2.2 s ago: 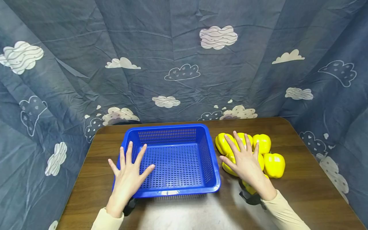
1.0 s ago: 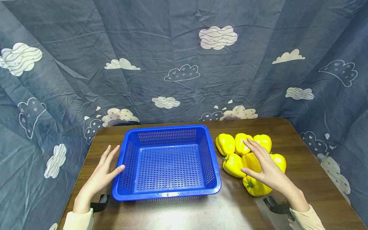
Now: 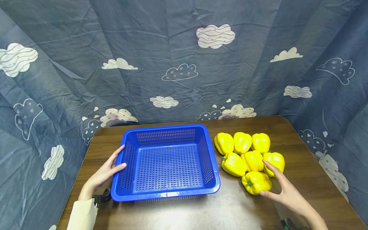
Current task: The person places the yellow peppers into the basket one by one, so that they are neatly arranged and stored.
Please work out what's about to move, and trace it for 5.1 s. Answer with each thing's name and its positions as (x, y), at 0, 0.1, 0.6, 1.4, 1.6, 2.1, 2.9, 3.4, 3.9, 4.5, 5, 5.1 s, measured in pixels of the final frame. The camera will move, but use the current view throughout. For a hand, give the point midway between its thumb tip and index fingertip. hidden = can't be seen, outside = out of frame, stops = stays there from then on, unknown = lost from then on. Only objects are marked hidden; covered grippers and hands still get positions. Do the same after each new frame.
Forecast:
yellow bell pepper: (256, 183) (256, 183) (256, 183) (246, 191) (246, 191) (244, 194) (244, 185) (235, 165) (209, 151) (176, 138) (160, 141) (158, 142)
right hand: (266, 175) (267, 177) (268, 184) (259, 190) (258, 190) (253, 192) (252, 184) (245, 163) (218, 149) (185, 137) (168, 139) (166, 140)

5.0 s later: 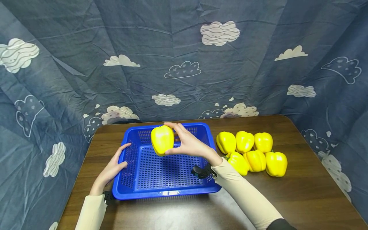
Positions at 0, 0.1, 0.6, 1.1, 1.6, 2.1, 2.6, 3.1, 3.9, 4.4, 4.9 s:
yellow bell pepper: (163, 140) (160, 141) (152, 143) (147, 146) (145, 148) (143, 150) stops
right hand: (170, 138) (168, 138) (160, 141) (154, 143) (151, 145) (149, 148) (150, 146) (159, 137) (211, 133) (235, 151) (247, 160)

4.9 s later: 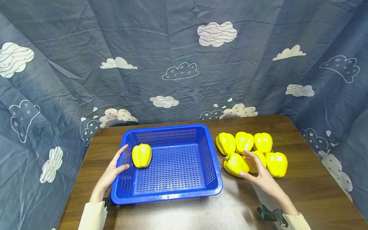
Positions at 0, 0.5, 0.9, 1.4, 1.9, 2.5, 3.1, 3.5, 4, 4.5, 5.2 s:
yellow bell pepper: (236, 165) (234, 169) (235, 169) (235, 170) (235, 170) (235, 158) (208, 151) (188, 148) (171, 146) (162, 146) (159, 152)
right hand: (246, 161) (248, 168) (244, 168) (242, 169) (242, 168) (242, 157) (216, 149) (196, 145) (180, 143) (170, 143) (167, 149)

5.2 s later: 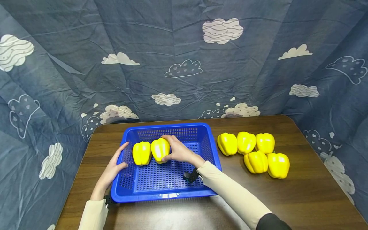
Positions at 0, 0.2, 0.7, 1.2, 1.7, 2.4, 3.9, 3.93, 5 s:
right hand: (168, 148) (168, 148) (167, 148) (167, 148) (173, 140) (194, 133) (263, 155) (263, 156) (264, 163)

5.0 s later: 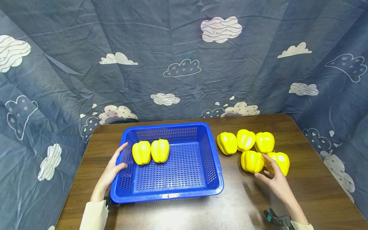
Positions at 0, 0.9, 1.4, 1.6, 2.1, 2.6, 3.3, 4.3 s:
yellow bell pepper: (252, 162) (252, 162) (251, 162) (251, 159) (244, 149) (222, 144) (194, 136) (179, 141)
right hand: (263, 162) (258, 161) (257, 160) (257, 157) (249, 148) (227, 141) (199, 134) (183, 139)

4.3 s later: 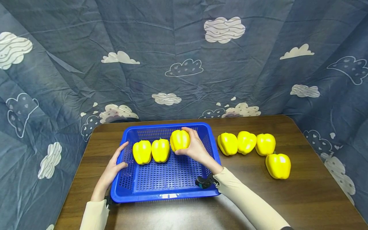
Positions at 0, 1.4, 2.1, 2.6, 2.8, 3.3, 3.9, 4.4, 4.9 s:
yellow bell pepper: (180, 141) (177, 148) (179, 150) stops
right hand: (184, 139) (181, 147) (186, 144) (194, 140) (200, 138) (218, 142) (255, 148) (286, 158) (294, 162)

